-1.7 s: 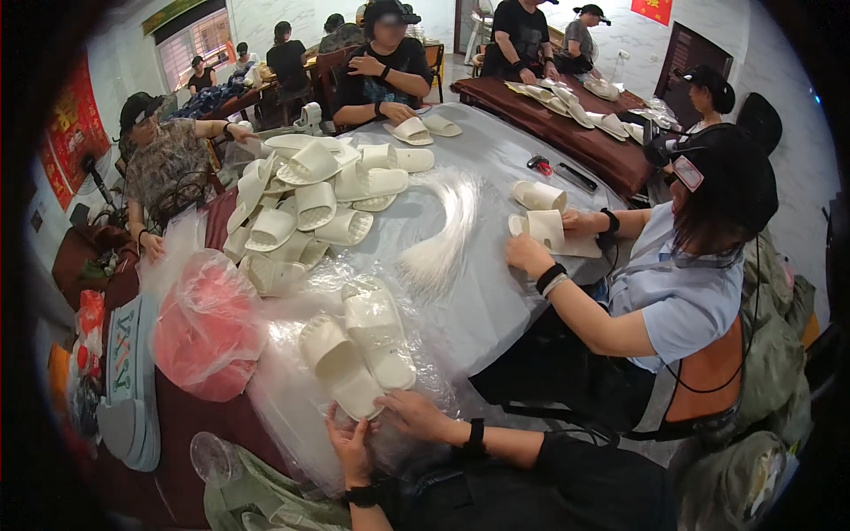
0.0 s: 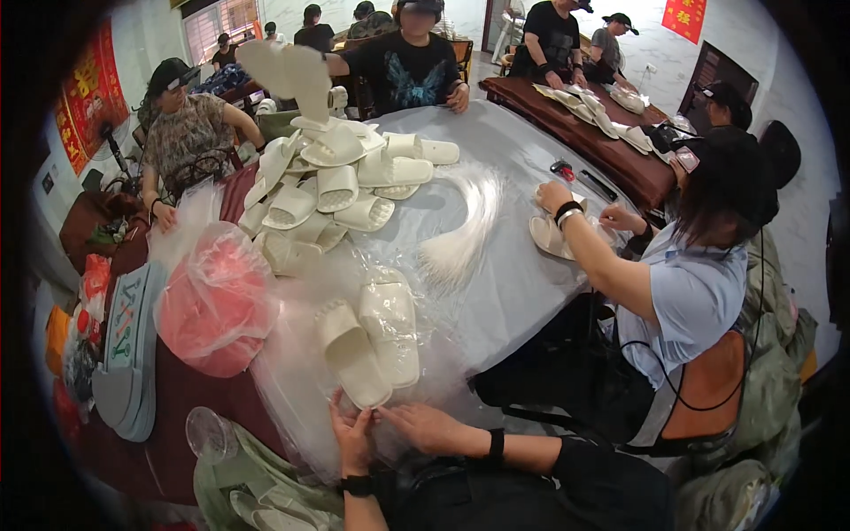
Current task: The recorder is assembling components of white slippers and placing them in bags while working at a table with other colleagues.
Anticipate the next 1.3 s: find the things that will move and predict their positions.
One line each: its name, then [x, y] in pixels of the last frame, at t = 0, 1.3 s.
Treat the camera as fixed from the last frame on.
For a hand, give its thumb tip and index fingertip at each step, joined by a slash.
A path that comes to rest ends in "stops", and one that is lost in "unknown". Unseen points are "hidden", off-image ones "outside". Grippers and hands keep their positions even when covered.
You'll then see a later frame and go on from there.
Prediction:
pair of white slippers: [371, 340] [336, 359]
clear plastic bag: [373, 350] [343, 367]
left hand: [368, 409]/[342, 388] [353, 419]/[357, 403]
right hand: [404, 434]/[379, 409] [373, 457]/[343, 433]

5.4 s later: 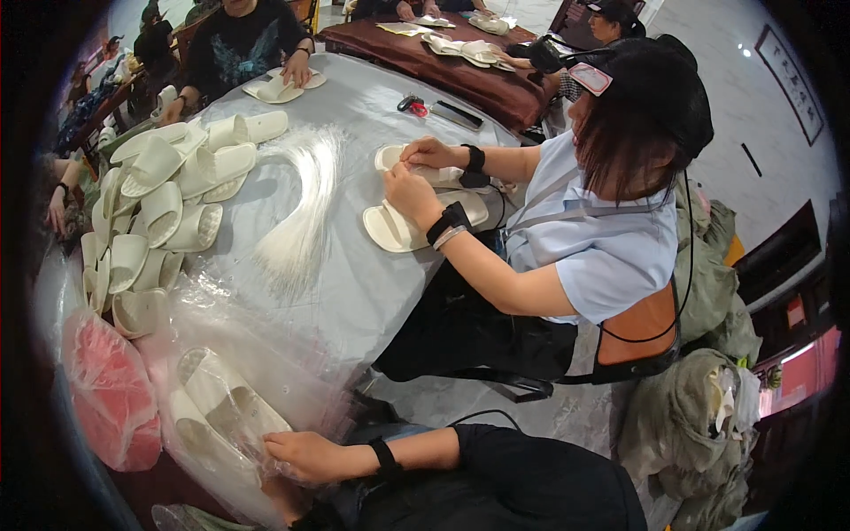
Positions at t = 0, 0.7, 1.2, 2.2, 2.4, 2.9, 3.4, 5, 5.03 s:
pair of white slippers: [226, 414] [227, 413] [223, 411] [215, 426] [212, 422] stops
clear plastic bag: [231, 425] [232, 423] [229, 422] [222, 439] [222, 437] [219, 439] [219, 432] stops
right hand: [282, 466]/[267, 450] [289, 460]/[271, 447] [279, 457]/[270, 446] [280, 476]/[257, 462] [277, 475]/[255, 444] [289, 475]/[250, 457] [290, 476]/[254, 453] [281, 426]/[266, 408] [281, 426]/[266, 408]

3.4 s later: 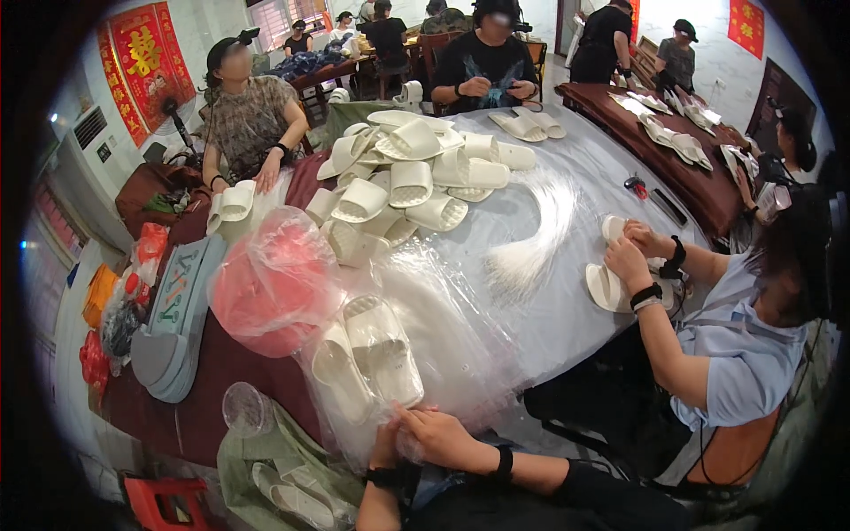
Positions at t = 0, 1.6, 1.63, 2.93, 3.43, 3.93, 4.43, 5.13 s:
pair of white slippers: [368, 356] [370, 358] [369, 359] [370, 357] [368, 354] [365, 362] [381, 378] [291, 451]
clear plastic bag: [371, 372] [369, 368] [369, 368] [369, 368] [368, 365] [368, 373] [382, 389] [294, 455]
left hand: [396, 415]/[425, 411] [394, 420]/[398, 422] [393, 420]/[396, 422] [396, 419]/[397, 420] [393, 418]/[397, 416] [405, 418]/[409, 422] [415, 433]/[420, 439] [389, 473]/[397, 462]
right hand: [409, 436]/[397, 402] [426, 397]/[425, 377] [426, 397]/[425, 377] [425, 397]/[423, 377] [426, 395]/[423, 376] [436, 394]/[432, 378] [441, 394]/[437, 377] [449, 374]/[444, 362]

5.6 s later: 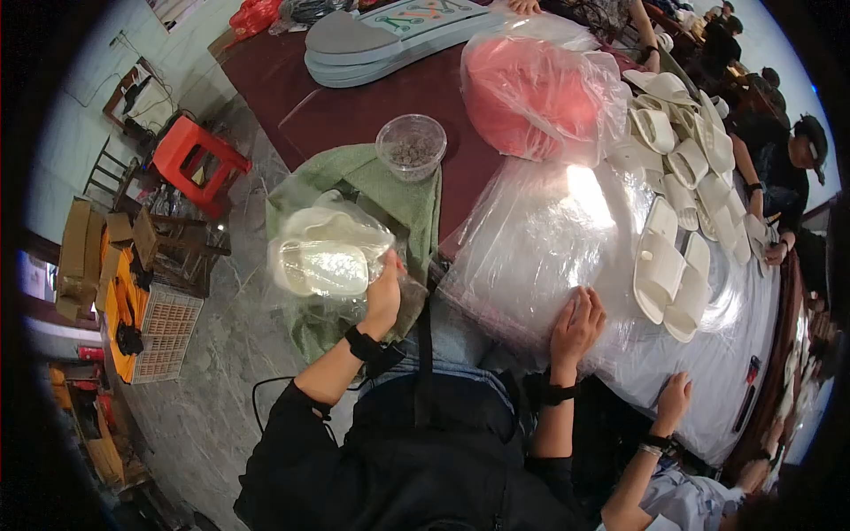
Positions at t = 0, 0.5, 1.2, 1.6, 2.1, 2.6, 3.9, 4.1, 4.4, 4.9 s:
pair of white slippers: [325, 255] [350, 247] [348, 239] [347, 245] [356, 248] [372, 254] stops
clear plastic bag: [335, 262] [353, 253] [351, 243] [350, 249] [356, 255] [377, 263] stops
pair of white slippers: [672, 272] [672, 272] [672, 272] [672, 272] [672, 272] [672, 272] [672, 272] [666, 273] [670, 275] [622, 287]
left hand: [388, 254]/[398, 267] [397, 264]/[405, 267] [389, 273]/[396, 275] [413, 273]/[412, 281] [412, 289]/[393, 296] [451, 292]/[452, 272] [516, 309]/[532, 288] [517, 310]/[533, 289] [518, 307]/[534, 288] [514, 305]/[520, 271]
right hand: [572, 301]/[581, 288] [561, 310]/[573, 296] [553, 303]/[568, 290] [551, 302]/[565, 288] [554, 304]/[569, 290] [552, 305]/[567, 291] [634, 296]/[649, 290] [639, 290]/[650, 291] [646, 290]/[652, 296] [551, 302]/[573, 300]

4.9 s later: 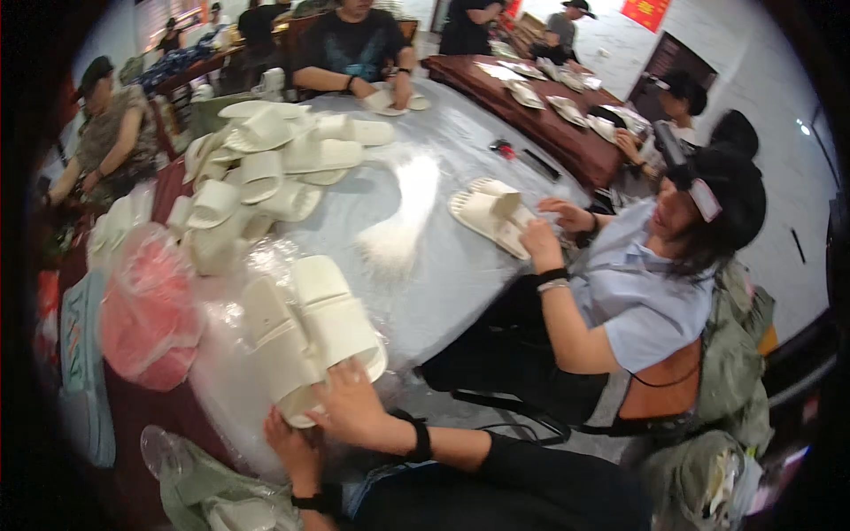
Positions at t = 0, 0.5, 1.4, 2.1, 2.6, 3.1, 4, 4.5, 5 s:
pair of white slippers: [312, 337] [315, 341] [301, 381] [331, 430] [355, 448] [359, 457] [383, 433] [386, 451] [392, 462]
left hand: [316, 424]/[285, 407] [313, 426]/[280, 407] [306, 426]/[287, 408] [320, 453]/[306, 433] [325, 437]/[302, 406] [304, 435]/[286, 408] [212, 381]/[218, 355] [284, 431]/[280, 399] [259, 398]/[258, 394]
right hand: [308, 408]/[317, 382] [304, 360]/[305, 332] [297, 397]/[306, 394] [383, 415]/[357, 418] [420, 425]/[382, 435] [428, 419]/[385, 432] [435, 401]/[398, 417] [430, 414]/[398, 427] [452, 417]/[415, 440]

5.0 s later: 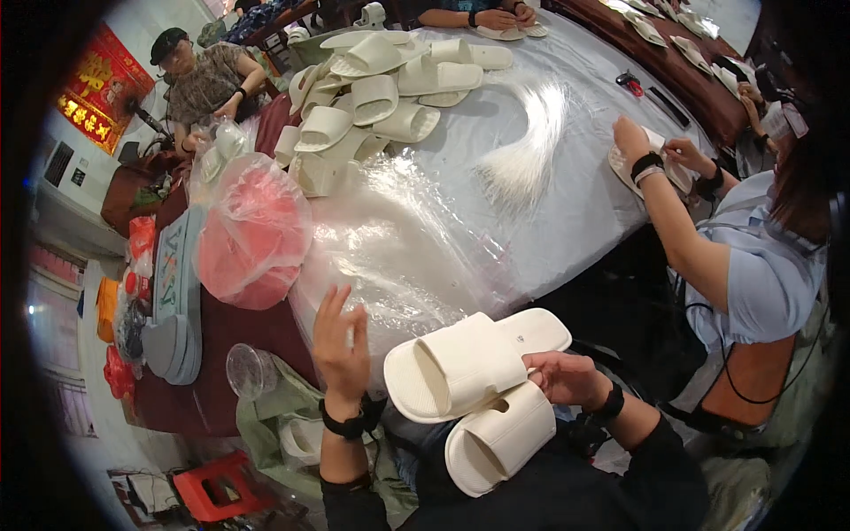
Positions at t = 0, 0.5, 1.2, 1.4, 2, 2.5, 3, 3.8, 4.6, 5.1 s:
pair of white slippers: [485, 396] [470, 402] [457, 376] [471, 352] [474, 310] [466, 304] [444, 297] [485, 298] [455, 269] [402, 275]
clear plastic bag: hidden hidden [396, 270] [400, 269] [408, 256] [402, 262] [385, 258] [413, 262] [446, 282] [411, 286]
left hand: [361, 313]/[360, 309] [355, 316]/[344, 315] [374, 329]/[378, 307] [381, 330]/[383, 312] [385, 324]/[381, 292] [401, 329]/[397, 297] [421, 348]/[429, 318] [430, 340]/[433, 309] [478, 405]/[501, 381] [395, 343]/[386, 313]
right hand: [557, 358]/[513, 376] [534, 373]/[489, 385] [519, 394]/[474, 359] [525, 378]/[484, 340] [467, 361]/[455, 313] [472, 362]/[458, 310] [444, 352]/[446, 286] [504, 336]/[500, 313] [483, 292]/[463, 266] [427, 283]/[394, 274]

